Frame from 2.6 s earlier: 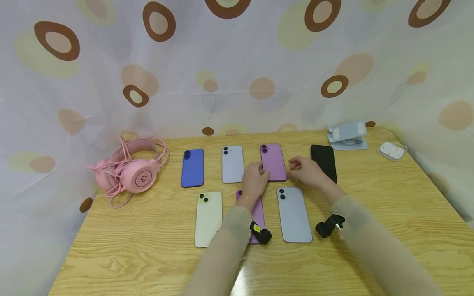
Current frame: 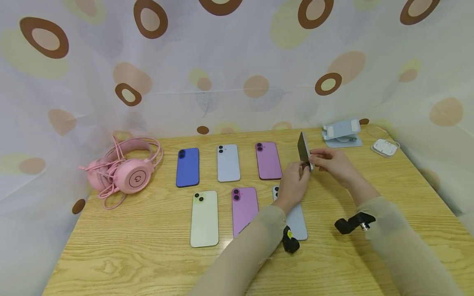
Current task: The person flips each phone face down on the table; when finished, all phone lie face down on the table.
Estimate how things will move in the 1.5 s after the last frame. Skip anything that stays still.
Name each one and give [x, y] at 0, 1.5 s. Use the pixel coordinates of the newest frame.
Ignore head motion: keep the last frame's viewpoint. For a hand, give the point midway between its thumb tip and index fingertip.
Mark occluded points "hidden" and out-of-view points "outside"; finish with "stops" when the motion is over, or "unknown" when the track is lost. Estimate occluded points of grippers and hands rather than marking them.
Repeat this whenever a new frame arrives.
left hand: [310, 164] [304, 174]
right hand: [313, 154] [316, 167]

